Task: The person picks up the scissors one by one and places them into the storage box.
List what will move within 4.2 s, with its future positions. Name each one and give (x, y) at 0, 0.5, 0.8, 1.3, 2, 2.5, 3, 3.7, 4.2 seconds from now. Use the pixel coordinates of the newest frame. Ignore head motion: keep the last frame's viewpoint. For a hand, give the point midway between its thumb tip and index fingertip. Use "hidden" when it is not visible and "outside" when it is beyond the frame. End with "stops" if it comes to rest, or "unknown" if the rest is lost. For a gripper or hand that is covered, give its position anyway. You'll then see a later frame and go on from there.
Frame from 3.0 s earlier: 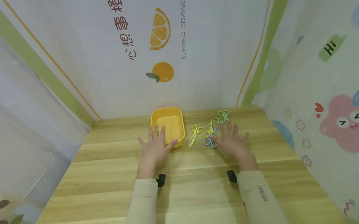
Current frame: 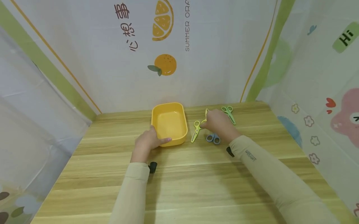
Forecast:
yellow scissors: (206, 117) (184, 114) (175, 116) (166, 122) (161, 129) (164, 131) stops
blue scissors: (214, 137) (214, 137) (214, 137) (214, 137) (214, 137) (214, 137) (214, 137) (216, 129) (217, 129)
left hand: (158, 133) (160, 134) (158, 132) (157, 128) stops
right hand: (203, 126) (183, 123) (174, 125) (162, 131) (159, 136) (175, 123) (201, 128) (210, 134) (206, 141)

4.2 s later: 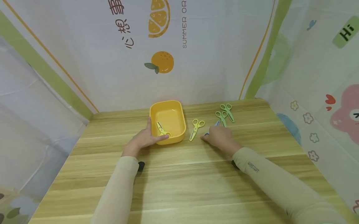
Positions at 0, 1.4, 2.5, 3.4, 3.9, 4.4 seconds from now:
blue scissors: (215, 128) (211, 133) (208, 126) (177, 114) (173, 121) (170, 127)
right hand: (205, 140) (209, 145) (208, 137) (175, 124) (173, 129) (173, 133)

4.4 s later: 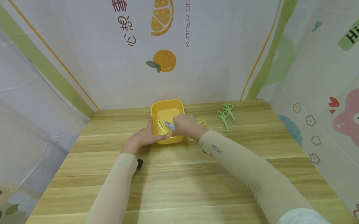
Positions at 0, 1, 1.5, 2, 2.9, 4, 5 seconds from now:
yellow scissors: (200, 124) (200, 124) (197, 129) (202, 132) (208, 130) (207, 130) (202, 120)
right hand: (174, 132) (191, 117) (199, 123) (210, 130) (210, 140) (212, 140) (207, 128)

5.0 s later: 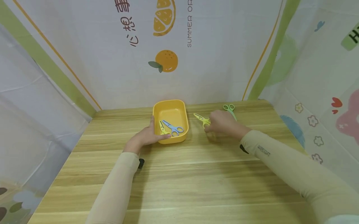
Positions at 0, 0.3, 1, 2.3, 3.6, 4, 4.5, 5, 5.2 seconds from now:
yellow scissors: (204, 120) (199, 115) (184, 109) (179, 126) stops
green scissors: (225, 117) (225, 117) (225, 117) (225, 117) (225, 117) (224, 121) (220, 121) (207, 123) (209, 130)
right hand: (209, 128) (205, 123) (186, 117) (181, 118) (215, 118) (222, 123) (221, 125) (216, 126) (214, 127)

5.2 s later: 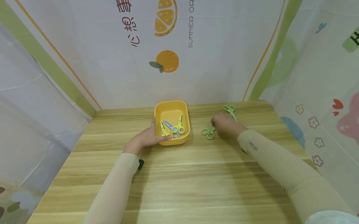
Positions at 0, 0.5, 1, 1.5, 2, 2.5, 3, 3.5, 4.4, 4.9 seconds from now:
right hand: (214, 127) (212, 125) (209, 129) (212, 139) (214, 141) (214, 141) (212, 142) stops

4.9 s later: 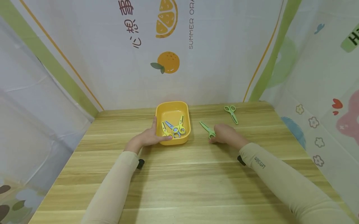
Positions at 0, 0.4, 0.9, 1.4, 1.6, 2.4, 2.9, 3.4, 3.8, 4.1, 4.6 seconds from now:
green scissors: (209, 130) (208, 129) (208, 132) (207, 129) (207, 126) (203, 118) (198, 114) (188, 111) (184, 108) (180, 107) (176, 111)
right hand: (211, 141) (211, 141) (211, 141) (213, 139) (213, 135) (208, 125) (202, 121) (193, 117) (188, 114) (183, 113) (179, 118)

